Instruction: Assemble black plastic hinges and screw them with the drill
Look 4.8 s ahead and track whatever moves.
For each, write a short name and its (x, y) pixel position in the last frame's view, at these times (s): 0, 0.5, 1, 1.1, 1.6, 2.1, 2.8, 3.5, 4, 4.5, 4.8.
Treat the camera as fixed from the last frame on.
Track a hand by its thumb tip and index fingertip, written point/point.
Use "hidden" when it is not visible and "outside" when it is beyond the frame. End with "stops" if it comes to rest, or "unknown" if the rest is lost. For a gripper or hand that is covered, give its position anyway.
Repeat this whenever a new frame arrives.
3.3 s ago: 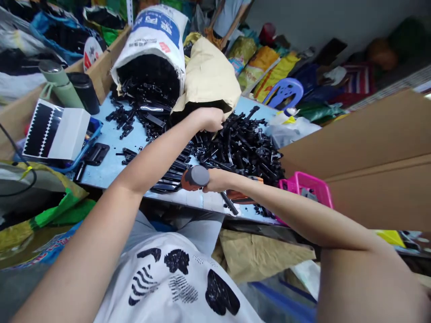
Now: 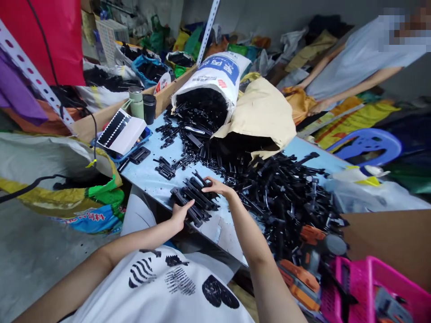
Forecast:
bunch of assembled black hinges: (195, 199) (174, 189) (56, 168) (64, 180) hidden hidden hidden hidden hidden hidden hidden
black plastic hinge body: hidden hidden hidden hidden hidden (195, 136) (213, 213) (211, 202) (205, 204) (200, 207) (196, 205)
short black plastic lever: hidden hidden hidden hidden hidden (174, 177) (190, 192) (204, 199) (194, 199) (185, 199) (181, 199)
long black plastic hinge arm: hidden hidden hidden hidden hidden hidden hidden hidden hidden (277, 175) (250, 189)
right hand: (202, 190)/(202, 182) (174, 180)/(171, 171) (45, 138)/(55, 142) (65, 147)/(71, 143) (181, 173)/(181, 172) (193, 137)/(194, 134) (217, 207)/(227, 203) (211, 207)/(209, 193) (218, 199)/(216, 189) (273, 175)/(276, 174) (247, 198)/(246, 196)

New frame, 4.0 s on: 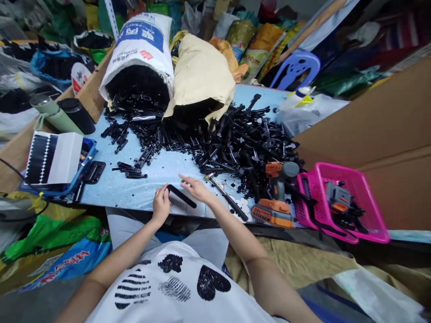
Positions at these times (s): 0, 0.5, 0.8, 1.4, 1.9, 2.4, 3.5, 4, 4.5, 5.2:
short black plastic lever: (166, 191) (160, 194) (157, 196) (156, 196) (157, 196) (165, 204) stops
long black plastic hinge arm: hidden (232, 132) (215, 157) (193, 201) (195, 196) (197, 204) stops
right hand: (185, 181)/(182, 172) (227, 134)/(230, 132) (212, 166)/(212, 165) (192, 205)/(197, 201) (195, 201)/(199, 196) (198, 207)/(200, 201) (195, 153)/(194, 151) (200, 151)/(199, 148) (215, 171)/(216, 170) (195, 191)/(195, 190)

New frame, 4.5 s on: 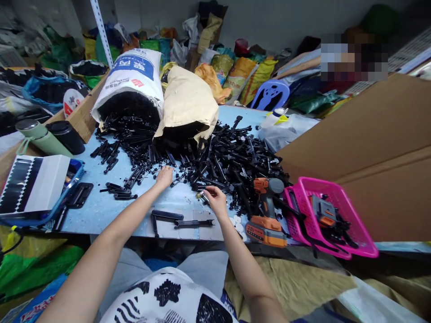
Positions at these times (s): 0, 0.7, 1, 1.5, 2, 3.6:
black plastic hinge body: (168, 215) (168, 215) (168, 215) (168, 214) (163, 222) (186, 270)
long black plastic hinge arm: (194, 223) (194, 223) (194, 223) (194, 223) (194, 223) (199, 277)
left hand: (172, 173)/(175, 170) (157, 194)/(157, 197) (151, 203)/(152, 207) (155, 206)/(154, 206) (159, 227)/(154, 230) (164, 282)/(185, 248)
right hand: (205, 189)/(206, 188) (186, 211)/(186, 209) (185, 214)/(183, 213) (182, 216)/(181, 218) (156, 222)/(150, 210) (172, 232)/(164, 225)

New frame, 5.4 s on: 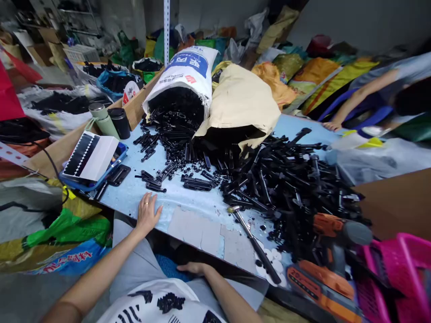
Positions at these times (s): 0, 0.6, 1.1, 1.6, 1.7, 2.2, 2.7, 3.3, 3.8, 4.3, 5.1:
black plastic hinge body: hidden hidden (210, 148) (195, 204) (195, 210) (194, 217) (198, 211) (200, 208) (204, 207) (204, 203) (188, 204)
short black plastic lever: hidden hidden (151, 152) (173, 197) (170, 199) (180, 207) (186, 210) (184, 208) (189, 195) (193, 198) (181, 201)
left hand: (160, 204)/(156, 193) (152, 157)/(150, 154) (152, 157)/(150, 152) (174, 194)/(173, 197) (173, 197)/(171, 198) (181, 210)/(180, 201) (184, 214)/(188, 204) (185, 212)/(189, 205) (192, 198)/(196, 188) (193, 203)/(199, 193) (180, 203)/(178, 194)
right hand: (175, 273)/(177, 266) (201, 174)/(200, 172) (208, 154)/(211, 153) (196, 208)/(198, 199) (198, 216)/(204, 205) (190, 206)/(187, 194) (192, 218)/(190, 198) (192, 214)/(191, 197) (202, 196)/(198, 181) (198, 208)/(197, 187) (192, 203)/(192, 188)

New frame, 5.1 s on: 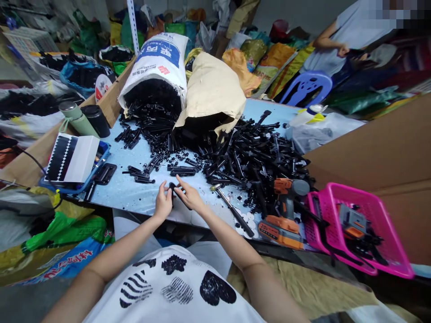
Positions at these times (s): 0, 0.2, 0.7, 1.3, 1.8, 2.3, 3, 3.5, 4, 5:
black plastic hinge body: (176, 189) (177, 204) (177, 202) (175, 204) (176, 204) (177, 203) (182, 201) stops
short black plastic lever: (170, 188) (168, 210) (160, 200) (158, 201) (157, 200) (155, 201) (174, 208) stops
long black plastic hinge arm: hidden hidden (226, 154) (197, 208) (194, 207) (193, 201) (197, 205) (201, 209) stops
left hand: (169, 190)/(166, 182) (169, 202)/(167, 191) (178, 204)/(182, 197) (188, 219)/(186, 201) (184, 216)/(182, 199) (183, 210)/(180, 197) (176, 159)/(177, 159) (162, 175)/(165, 175) (161, 196)/(167, 198) (168, 201)/(171, 197)
right hand: (179, 187)/(178, 175) (212, 168)/(213, 165) (213, 169)/(217, 167) (194, 212)/(197, 210) (187, 213)/(190, 210) (187, 208)/(190, 204) (201, 207)/(201, 201) (200, 158)/(198, 159) (206, 165)/(204, 164) (202, 178)/(202, 177)

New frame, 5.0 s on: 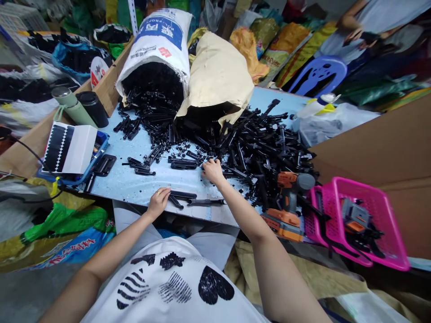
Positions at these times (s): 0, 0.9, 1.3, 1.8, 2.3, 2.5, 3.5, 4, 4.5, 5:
black plastic hinge body: (183, 195) (182, 195) (188, 197) (189, 199) (189, 196) (187, 206) (183, 174) (183, 174) (183, 174) hidden
short black plastic lever: (175, 202) (175, 203) (170, 194) (170, 194) hidden hidden hidden hidden hidden hidden
long black plastic hinge arm: (205, 203) (205, 203) (197, 202) (203, 203) (205, 203) (210, 214) hidden hidden hidden hidden
assembled black plastic hinge: hidden hidden hidden outside outside outside outside (287, 4) outside (181, 163)
left hand: (168, 193)/(172, 190) (168, 194)/(170, 189) (194, 208)/(194, 193) (197, 208)/(194, 195) (191, 200)/(187, 193) (188, 200)/(181, 201) (176, 201)/(178, 186) unknown
right hand: (204, 170)/(204, 169) (199, 195)/(198, 196) (198, 196)/(197, 197) (199, 206)/(195, 196) (200, 205)/(207, 197) (206, 211)/(211, 206) (261, 70)/(268, 57) (289, 24)/(315, 4) (230, 78)/(238, 70) (180, 172)/(184, 161)

